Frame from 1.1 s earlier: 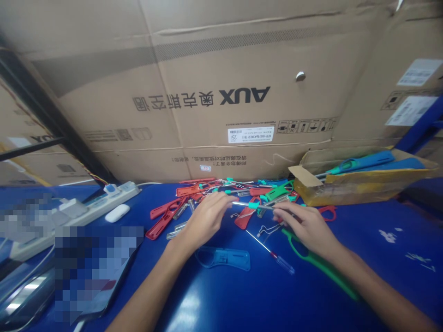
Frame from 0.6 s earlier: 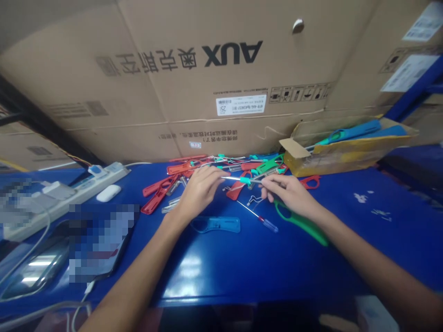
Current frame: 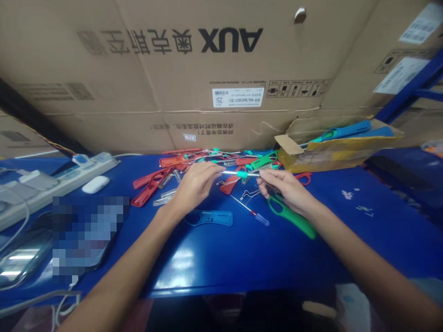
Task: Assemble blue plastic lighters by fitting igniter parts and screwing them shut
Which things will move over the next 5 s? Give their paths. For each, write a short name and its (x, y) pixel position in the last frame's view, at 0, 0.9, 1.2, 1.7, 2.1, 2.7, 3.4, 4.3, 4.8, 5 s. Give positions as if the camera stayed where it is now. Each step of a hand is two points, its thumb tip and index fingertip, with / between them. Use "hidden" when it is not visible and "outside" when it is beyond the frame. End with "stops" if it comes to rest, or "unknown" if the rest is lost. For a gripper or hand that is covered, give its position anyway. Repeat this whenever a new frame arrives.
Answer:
metal igniter rod with green connector and wire: (242, 173) (237, 186) (238, 189) (236, 190) (238, 185) (191, 175) (214, 201) (223, 202) stops
blue plastic lighter shell: (210, 218) (210, 218) (210, 218) (210, 218) (210, 218) (205, 217) (212, 215) (225, 209) stops
left hand: (220, 176)/(227, 170) (237, 193)/(243, 178) (241, 195)/(244, 184) (234, 194)/(244, 183) (236, 191)/(244, 183) (190, 181)/(198, 175) (203, 204)/(212, 202) (209, 206)/(217, 202) (207, 203)/(214, 201) (207, 203)/(214, 202)
right hand: (260, 172)/(259, 185) (249, 187)/(253, 196) (245, 191)/(250, 199) (246, 193)/(248, 199) (256, 176)/(248, 173) (225, 229)/(221, 225) (235, 221)/(230, 194) (239, 210)/(235, 198) (239, 205)/(239, 203) (238, 207)/(238, 205)

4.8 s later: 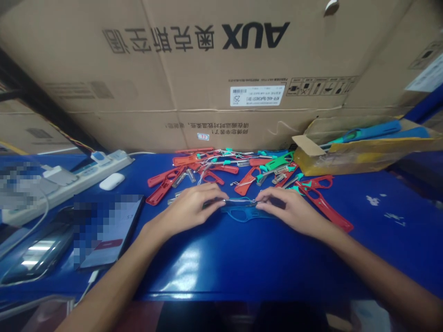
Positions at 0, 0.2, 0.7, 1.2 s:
right hand: (257, 207)/(256, 205) (257, 210)/(256, 207) (257, 216)/(254, 215) (256, 217)/(249, 216)

